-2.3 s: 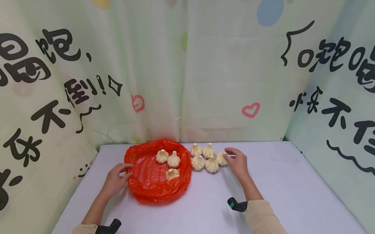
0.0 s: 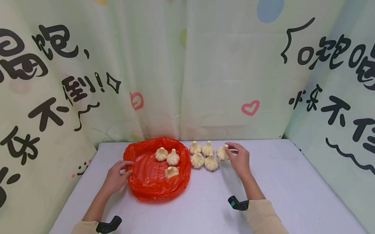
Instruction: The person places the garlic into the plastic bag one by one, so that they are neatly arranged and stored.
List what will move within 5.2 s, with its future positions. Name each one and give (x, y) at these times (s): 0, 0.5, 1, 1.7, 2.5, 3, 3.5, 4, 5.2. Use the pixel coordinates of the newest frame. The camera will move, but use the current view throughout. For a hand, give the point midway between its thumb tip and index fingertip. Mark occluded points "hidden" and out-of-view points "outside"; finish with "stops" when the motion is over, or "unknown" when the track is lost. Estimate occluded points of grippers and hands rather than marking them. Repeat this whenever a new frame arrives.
white garlic bulb: (223, 153) (222, 151) (219, 150) (214, 151) (205, 152) (200, 153) (194, 155) (189, 157) (172, 159)
right hand: (230, 145) (229, 143) (226, 141) (220, 142) (212, 144) (207, 145) (202, 147) (196, 147) (180, 150)

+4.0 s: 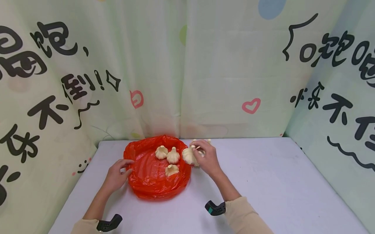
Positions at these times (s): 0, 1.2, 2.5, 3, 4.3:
white garlic bulb: (189, 155) (172, 158) (161, 157) (161, 159) (159, 165)
right hand: (196, 146) (180, 149) (167, 149) (166, 151) (164, 157)

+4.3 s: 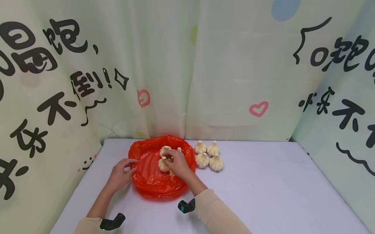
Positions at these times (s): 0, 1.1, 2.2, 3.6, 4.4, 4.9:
right hand: (169, 157) (182, 152) (208, 149) (221, 154) stops

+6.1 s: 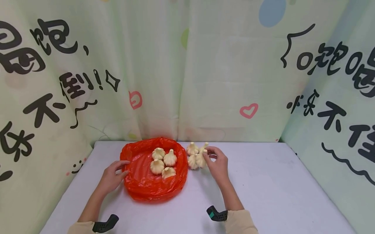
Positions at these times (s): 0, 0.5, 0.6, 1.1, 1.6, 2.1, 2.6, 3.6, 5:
white garlic bulb: (201, 160) (195, 159) (193, 158) (183, 158) (174, 157) (166, 157) (158, 163) (153, 175) (154, 179)
right hand: (209, 150) (202, 149) (200, 149) (190, 148) (181, 148) (173, 151) (165, 156) (159, 167) (161, 171)

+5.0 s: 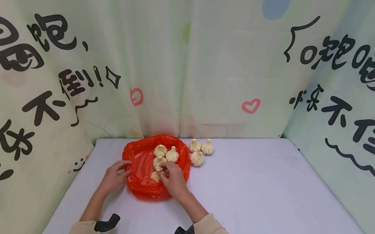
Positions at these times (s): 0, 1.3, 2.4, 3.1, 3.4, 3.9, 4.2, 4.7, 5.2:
white garlic bulb: (197, 159) (197, 159) (197, 159) (196, 159) (197, 158) (191, 153) (184, 154) (169, 157) (159, 160)
right hand: (164, 168) (197, 155) (206, 152) (204, 153) (206, 151) (200, 147) (193, 147) (179, 149) (168, 152)

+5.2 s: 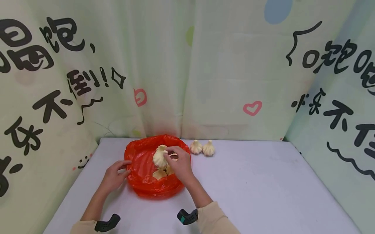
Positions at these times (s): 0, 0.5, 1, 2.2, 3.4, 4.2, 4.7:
white garlic bulb: (161, 159) (155, 162) (149, 165) (143, 173) stops
right hand: (170, 151) (163, 154) (157, 157) (150, 166) (172, 152) (198, 146) (208, 144)

